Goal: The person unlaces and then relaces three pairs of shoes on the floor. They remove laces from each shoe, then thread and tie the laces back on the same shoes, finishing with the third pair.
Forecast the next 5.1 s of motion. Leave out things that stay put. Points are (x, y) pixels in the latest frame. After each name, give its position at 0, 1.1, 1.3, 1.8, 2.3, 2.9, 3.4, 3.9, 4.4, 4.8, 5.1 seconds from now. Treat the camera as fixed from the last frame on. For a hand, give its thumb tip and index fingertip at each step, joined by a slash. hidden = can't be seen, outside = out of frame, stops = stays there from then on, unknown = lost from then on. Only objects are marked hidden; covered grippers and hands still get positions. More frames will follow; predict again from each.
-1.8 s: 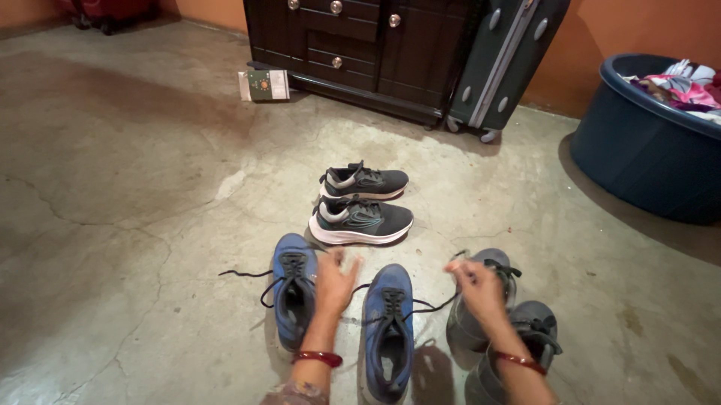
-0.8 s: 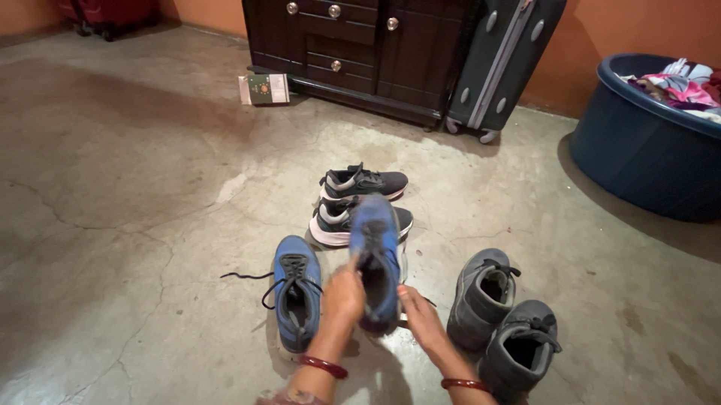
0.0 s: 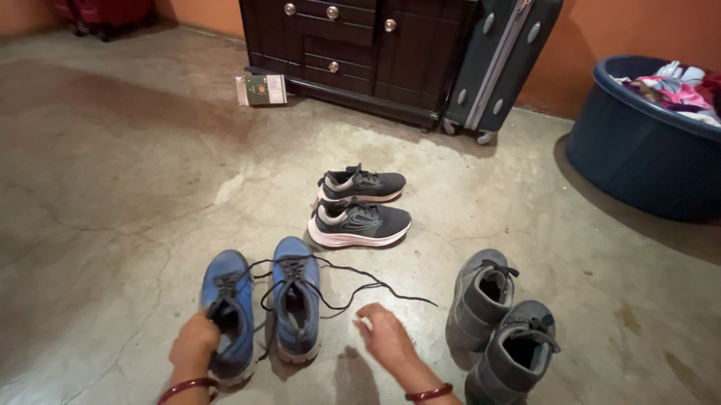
blue sneaker with black laces: (229, 315) (238, 316) (238, 314) (239, 308) (141, 309) (158, 331) (164, 322) (148, 323) (121, 332) (132, 351) (132, 351)
blue sneaker with black laces: (296, 297) (296, 297) (303, 302) (299, 297) (206, 286) (218, 313) (212, 298) (198, 296) (173, 300) (176, 304) (191, 320)
grey high-top shoe: (481, 298) (480, 307) (454, 310) (406, 335) (402, 336) (374, 324) (376, 314) stops
left hand: (209, 321)/(207, 308) (285, 306)/(262, 313) (299, 313)/(270, 323) (283, 311)/(267, 315) (191, 310)/(178, 317) (199, 331)/(189, 337) (205, 321)/(195, 334) (194, 319)/(184, 329) (179, 324)/(168, 336) (197, 305)/(174, 315) (282, 276)/(284, 281)
right hand: (359, 322)/(362, 314) (465, 322)/(476, 312) (445, 329)/(457, 318) (405, 377)/(414, 359) (403, 378)/(410, 365) (361, 358)/(371, 347) (208, 355)/(207, 325) (201, 338)/(209, 341) (182, 336)/(189, 340) (207, 324)/(203, 316) (293, 291)/(285, 284)

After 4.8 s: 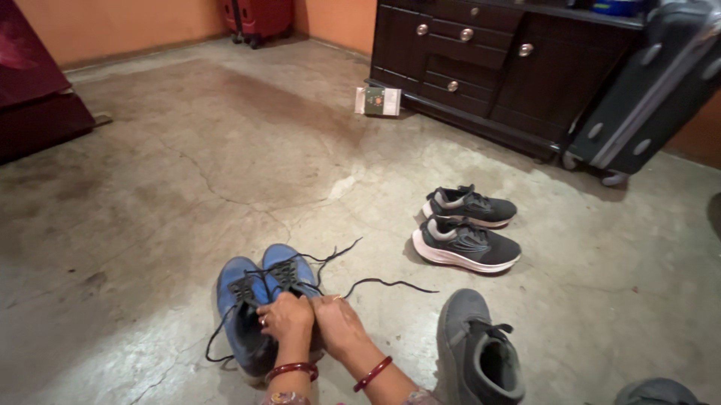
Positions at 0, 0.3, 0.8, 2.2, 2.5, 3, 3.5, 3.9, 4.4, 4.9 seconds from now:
blue sneaker with black laces: (291, 290) (305, 313) stops
grey high-top shoe: (479, 349) (479, 349) (483, 357) (489, 361) (489, 363) (489, 360) (494, 362) (488, 358) (492, 364) (503, 365)
grey high-top shoe: (659, 394) (659, 394) (659, 394) (659, 394) (659, 394) (659, 394) (659, 394) (659, 394) (659, 394) outside
left hand: (304, 295)/(284, 299) (387, 284)/(386, 289) (476, 323)/(476, 318) (462, 246)/(451, 243) (495, 344)/(475, 325) (485, 348)/(481, 325) (485, 346)/(481, 325) (477, 342)/(477, 326) (479, 340)/(481, 333) outside/(638, 402)
right hand: (318, 316)/(315, 307) (402, 302)/(395, 293) (517, 332)/(520, 331) (504, 336)/(503, 330) (506, 324)/(506, 329) (520, 319)/(514, 316) (512, 314)/(510, 325) (609, 266)/(602, 279) (562, 339)/(582, 338) outside

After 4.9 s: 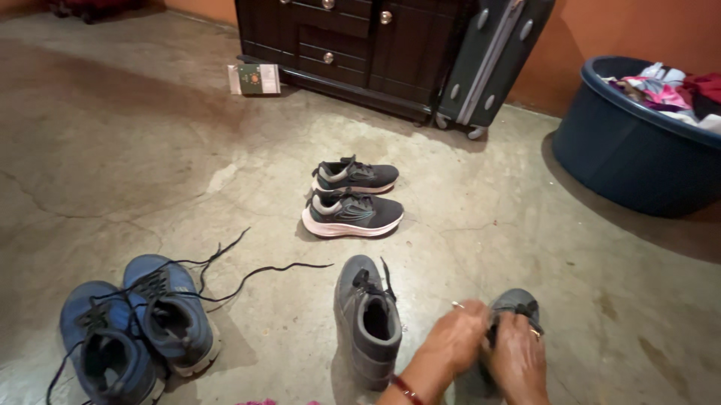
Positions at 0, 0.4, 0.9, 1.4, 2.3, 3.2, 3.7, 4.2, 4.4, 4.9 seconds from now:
grey high-top shoe: (513, 328) (503, 323) (491, 315) (434, 302) (429, 308) stops
left hand: (477, 332)/(478, 315) (486, 351)/(486, 345) (478, 363)/(478, 346) (431, 361)/(433, 334) (431, 285)/(429, 276) (429, 288)/(428, 282) stops
right hand: (482, 336)/(500, 325) (489, 359)/(501, 346) (485, 351)/(488, 337) (443, 344)/(439, 318) (445, 263)/(436, 281) (452, 259)/(449, 262) (487, 238)/(480, 239) (441, 284)/(446, 292) (437, 288)/(445, 292) (445, 279)/(442, 284)

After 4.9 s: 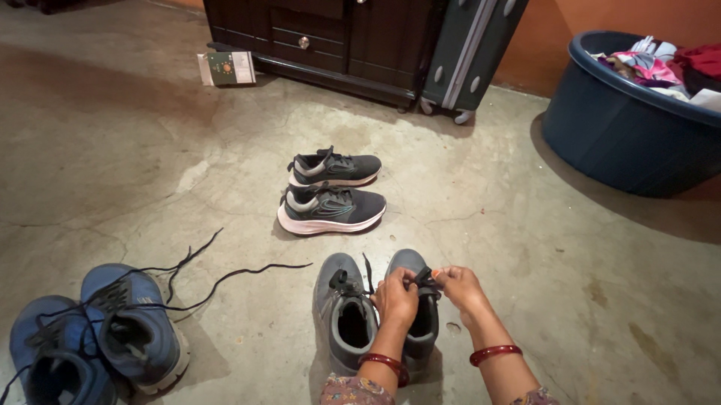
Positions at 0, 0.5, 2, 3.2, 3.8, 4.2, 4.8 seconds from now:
grey high-top shoe: (346, 313) (346, 313) (346, 313) (336, 306) (340, 301) (313, 292) (209, 250)
grey high-top shoe: (413, 311) (412, 311) (412, 314) (408, 300) (409, 292) (372, 280) (268, 241)
left hand: (415, 287)/(413, 280) (413, 286)/(413, 278) (415, 271)/(410, 268) (388, 323)/(382, 314) (377, 331)/(375, 322) (351, 313)/(350, 312) (243, 264)/(242, 263)
right hand: (435, 273)/(432, 277) (432, 279)/(429, 273) (431, 273)/(429, 286) (405, 338)/(407, 320) (406, 321)/(399, 317) (372, 319)/(369, 314) (270, 276)/(267, 276)

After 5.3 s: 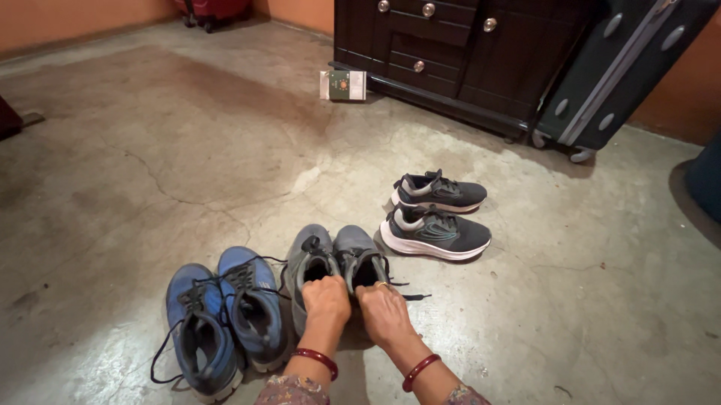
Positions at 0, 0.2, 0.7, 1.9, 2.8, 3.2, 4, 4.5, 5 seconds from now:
grey high-top shoe: (312, 273) (311, 276) (319, 288) stops
black sneaker with white sole: (439, 192) (439, 192) (445, 199) (444, 215) (476, 238) (471, 316) (470, 339) (468, 347) (467, 347)
black sneaker with white sole: (436, 233) (436, 233) (451, 239) (465, 246) (541, 260) (551, 347) (572, 397) stops
left hand: (336, 292)/(338, 292) (340, 286)/(341, 282) (413, 217)/(414, 220) (437, 218)/(435, 217) (493, 273)/(493, 270) (503, 376)/(502, 369) (500, 359)/(493, 348) (486, 346)/(479, 332) (496, 352)/(484, 335)
right hand: (366, 300)/(364, 300) (360, 306)/(365, 298) (428, 261)/(430, 249) (418, 255)/(421, 247) (512, 315)/(521, 305) outside/(536, 402) (534, 372)/(535, 365) (505, 350)/(508, 345) (510, 341)/(513, 341)

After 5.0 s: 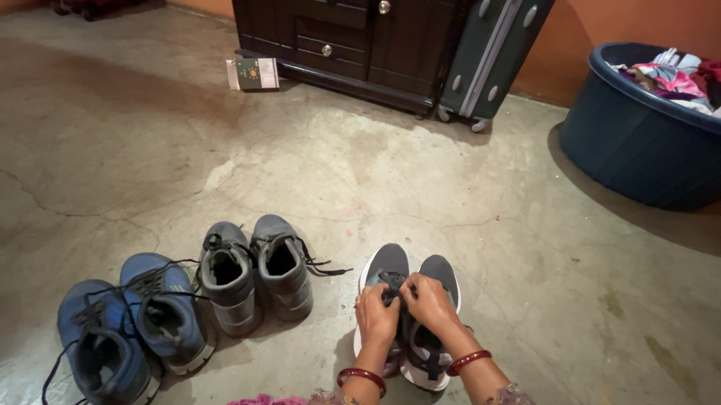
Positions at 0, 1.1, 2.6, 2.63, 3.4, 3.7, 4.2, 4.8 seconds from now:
right hand: (403, 287)/(407, 287) (519, 223)/(512, 227) (456, 233)/(450, 237) (465, 226)/(458, 230) (405, 301)/(408, 294) (407, 299)/(411, 298) (408, 303)/(413, 296) (412, 295)/(408, 305)

